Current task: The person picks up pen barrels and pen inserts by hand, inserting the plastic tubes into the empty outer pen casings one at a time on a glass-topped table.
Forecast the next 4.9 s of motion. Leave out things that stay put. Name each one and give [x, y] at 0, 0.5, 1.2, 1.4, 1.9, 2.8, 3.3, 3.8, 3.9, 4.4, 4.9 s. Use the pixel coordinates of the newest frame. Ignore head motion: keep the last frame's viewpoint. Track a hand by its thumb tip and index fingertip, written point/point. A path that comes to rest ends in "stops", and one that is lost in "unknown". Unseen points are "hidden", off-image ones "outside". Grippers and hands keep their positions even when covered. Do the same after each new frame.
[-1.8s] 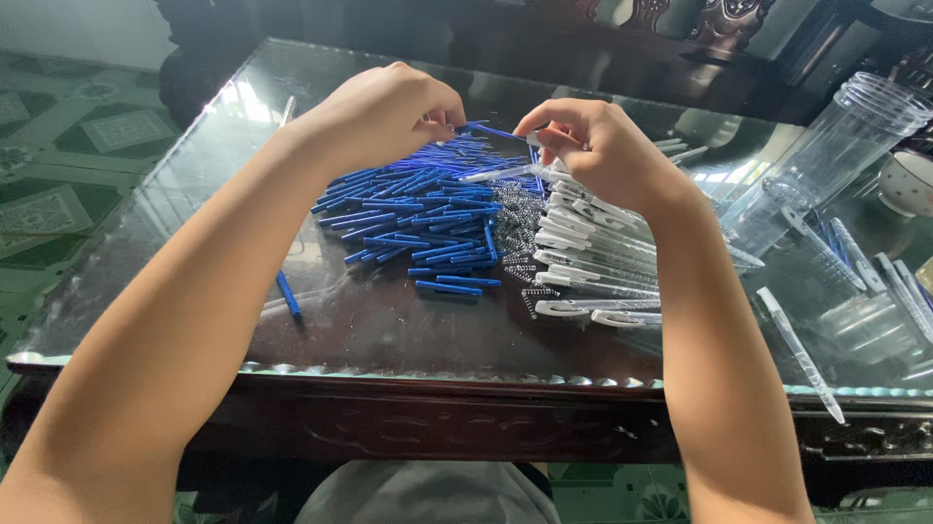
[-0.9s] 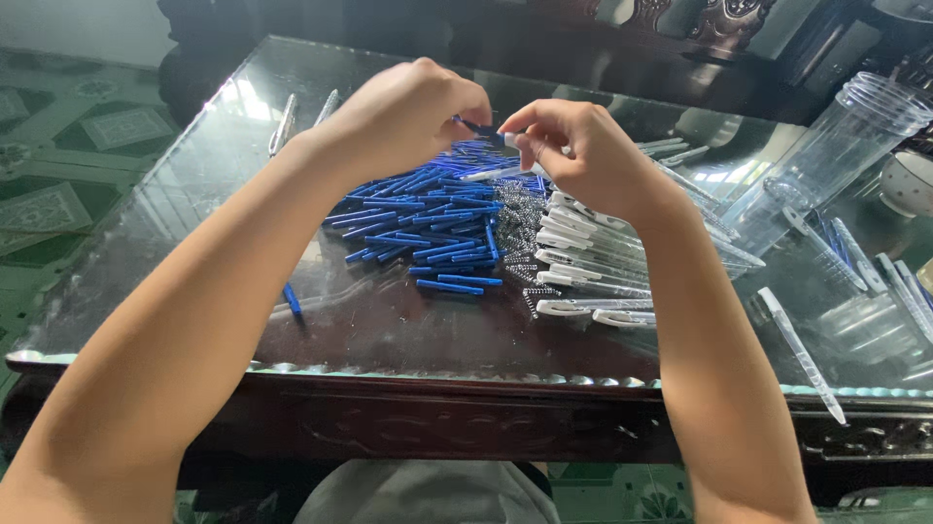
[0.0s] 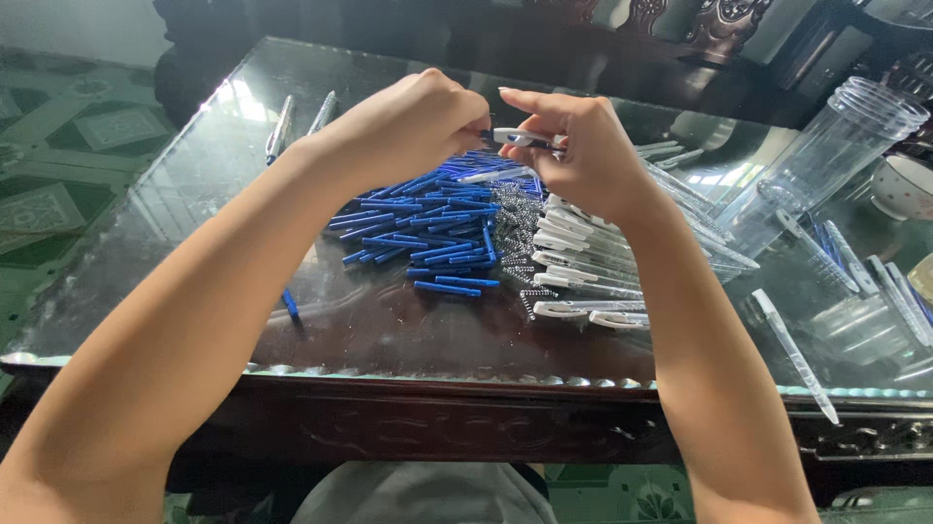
clear pen barrel with white clip: [542, 141] [540, 141] [542, 130] [534, 133] [507, 78] [375, 108] [310, 123] stops
clear pen barrel with white clip: [504, 173] [504, 173] [504, 173] [504, 173] [504, 173] [497, 173] [527, 142] [568, 138] [565, 137] [559, 129] [540, 124]
small metal spring: hidden hidden hidden hidden hidden hidden hidden hidden [510, 155] [500, 137] hidden
left hand: [471, 136]/[455, 148] [478, 133]/[470, 147] [503, 104]/[477, 160] [497, 108]/[478, 159] [441, 69]/[428, 90] [422, 121]/[361, 138] [511, 269]/[515, 255] [506, 190]/[509, 176] [503, 165]/[506, 162] [490, 136]/[488, 157] [492, 119]/[486, 100]
right hand: [526, 153]/[501, 94] [510, 153]/[496, 91] [518, 136]/[499, 74] [524, 137]/[491, 75] [506, 140]/[524, 24] [506, 177]/[502, 174] [554, 129]/[536, 133] [578, 146]/[569, 136] [573, 147]/[564, 135] [557, 145]/[553, 133] [540, 140]/[533, 120]

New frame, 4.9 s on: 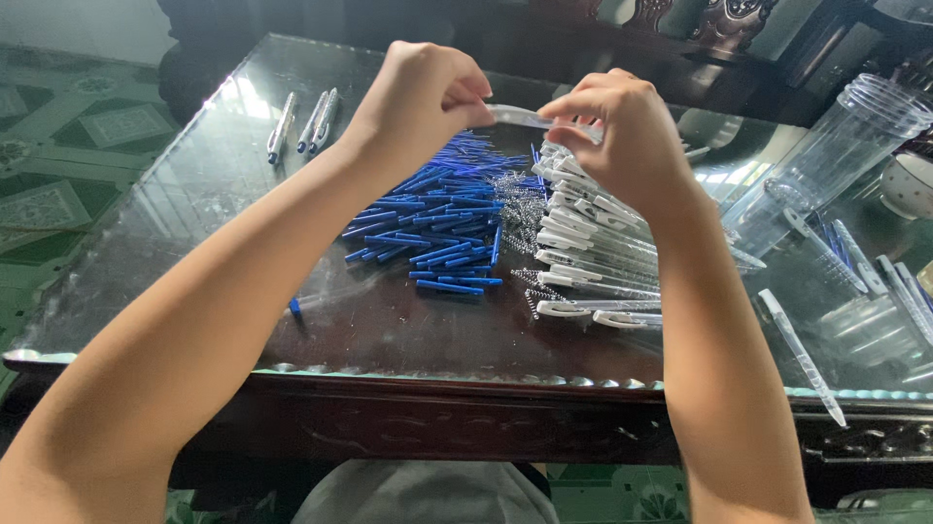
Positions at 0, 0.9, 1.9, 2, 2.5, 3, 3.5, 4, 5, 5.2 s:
clear pen barrel with white clip: [545, 122] [568, 80] [575, 126] [578, 124] [575, 126] [572, 136] [534, 145] [525, 132] [629, 66] [607, 85]
thin blue ink refill: hidden [428, 125] [492, 113] [488, 111] [485, 111] [488, 123] [484, 125] [481, 113] [579, 20] [561, 51]
clear pen barrel with white clip: hidden hidden hidden hidden hidden hidden hidden [555, 293] [618, 276] hidden
left hand: [496, 117]/[491, 97] [411, 154]/[398, 151] [428, 99]/[437, 99] [425, 101]/[432, 101] [409, 97]/[425, 91] [420, 112]/[429, 108] [472, 122]/[460, 112] [436, 151]/[409, 140] [580, 278]/[560, 262] [603, 273]/[579, 232]
right hand: [545, 138]/[538, 118] [580, 87]/[569, 108] [563, 130]/[526, 109] [568, 127]/[532, 110] [571, 135]/[527, 111] [577, 147]/[521, 122] [505, 151]/[481, 123] [511, 128]/[485, 110] [611, 61]/[587, 27] [591, 81]/[568, 54]

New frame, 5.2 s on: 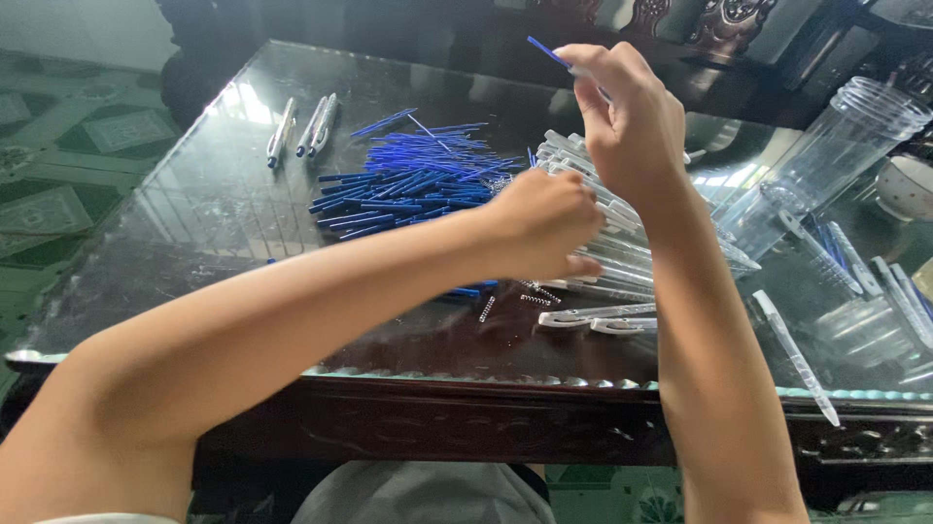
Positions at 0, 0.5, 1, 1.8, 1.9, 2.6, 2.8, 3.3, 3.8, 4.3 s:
clear pen barrel with white clip: [599, 89] [586, 102] [570, 125] [553, 142] [552, 144] [550, 140] [540, 136] [537, 134] [544, 125] [538, 131]
thin blue ink refill: [554, 55] [545, 74] [522, 106] [498, 132] [497, 134] [499, 130] hidden hidden hidden hidden
blue plastic tube: hidden hidden hidden [455, 127] [455, 127] [465, 121] [470, 124] [474, 115] [492, 113] [493, 113]
left hand: [598, 275]/[574, 234] [442, 219]/[422, 202] [430, 210]/[424, 207] [443, 138]/[444, 133] [442, 139]/[445, 134] [468, 125]/[469, 124] [483, 147]/[486, 114] [468, 120]/[440, 115] [478, 118]/[449, 137] [498, 127]/[473, 126]
right hand: [584, 85]/[561, 59] [570, 98]/[548, 80] [548, 122]/[523, 109] [526, 148]/[495, 129] [523, 150]/[493, 132] [523, 145]/[493, 124] [513, 149]/[497, 101] [503, 141]/[499, 127] [511, 138]/[503, 112] [504, 146]/[496, 112]

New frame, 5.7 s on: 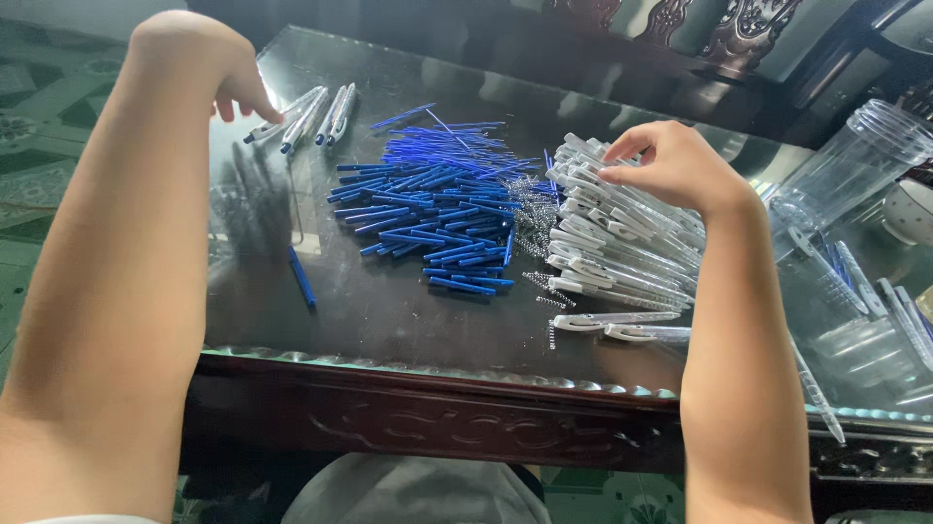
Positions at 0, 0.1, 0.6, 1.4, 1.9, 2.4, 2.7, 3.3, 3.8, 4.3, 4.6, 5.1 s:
clear pen barrel with white clip: hidden hidden [613, 155] [610, 134] [588, 145] [584, 144] [582, 148] [583, 149] [580, 154] [577, 163] stops
blue plastic tube: hidden hidden hidden hidden hidden hidden hidden hidden hidden [461, 161] [504, 154] [502, 154]
left hand: [285, 126]/[242, 122] [291, 112]/[228, 104] [522, 186]/[526, 167] [503, 152]/[500, 179] [525, 117]/[519, 137] [533, 126]/[527, 137] [535, 137]/[524, 141] [470, 192]/[458, 174] [457, 208]/[446, 192] [471, 187]/[459, 177] [481, 169]/[483, 157] [478, 164]/[484, 153]
right hand: [599, 175]/[603, 170] [592, 172]/[594, 166] [579, 158]/[586, 148] [571, 122]/[551, 120] [556, 151]/[540, 136] [549, 147]/[541, 129] [546, 149]/[538, 144] [550, 151]/[540, 150] [548, 157]/[537, 158] [541, 168]/[530, 169] [543, 155]/[533, 157] [537, 159]/[528, 159]

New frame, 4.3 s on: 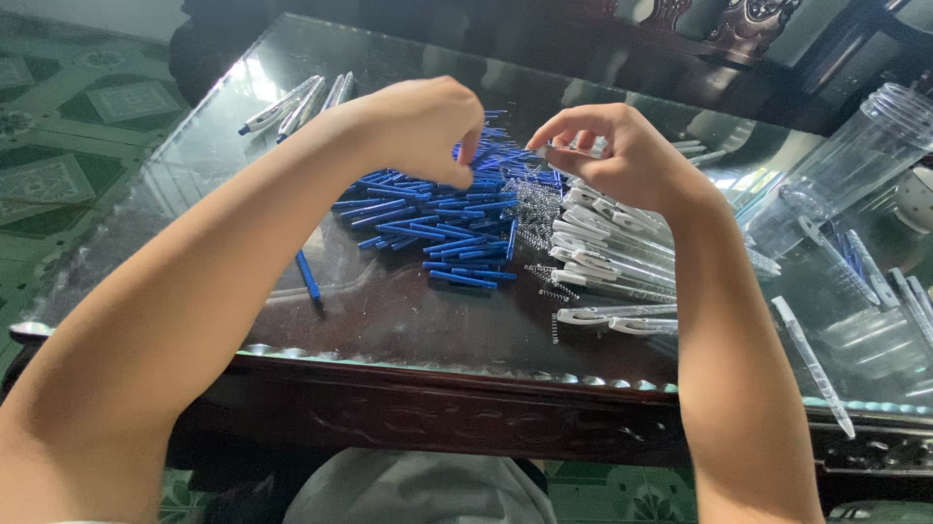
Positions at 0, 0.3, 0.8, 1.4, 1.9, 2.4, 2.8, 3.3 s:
clear pen barrel with white clip: [579, 151] [579, 142] [575, 145] [579, 146] [579, 150] [592, 142] stops
blue plastic tube: [459, 151] [503, 143] [502, 143] [407, 108] [415, 114] [412, 54] [425, 50] [436, 57]
thin blue ink refill: hidden hidden hidden hidden hidden [486, 100] [503, 92] [508, 99]
left hand: [470, 178]/[458, 168] [480, 159]/[482, 146] [477, 154]/[483, 143] [412, 135]/[400, 125] [414, 129]/[391, 134] [434, 81]/[426, 82] [444, 74]/[441, 67] [463, 85]/[458, 81]
right hand: [541, 157]/[531, 158] [544, 143]/[534, 146] [537, 148]/[528, 148] [544, 150]/[534, 152] [545, 153]/[533, 154] [563, 142]/[550, 141] [568, 134]/[558, 124] [565, 133]/[552, 125]

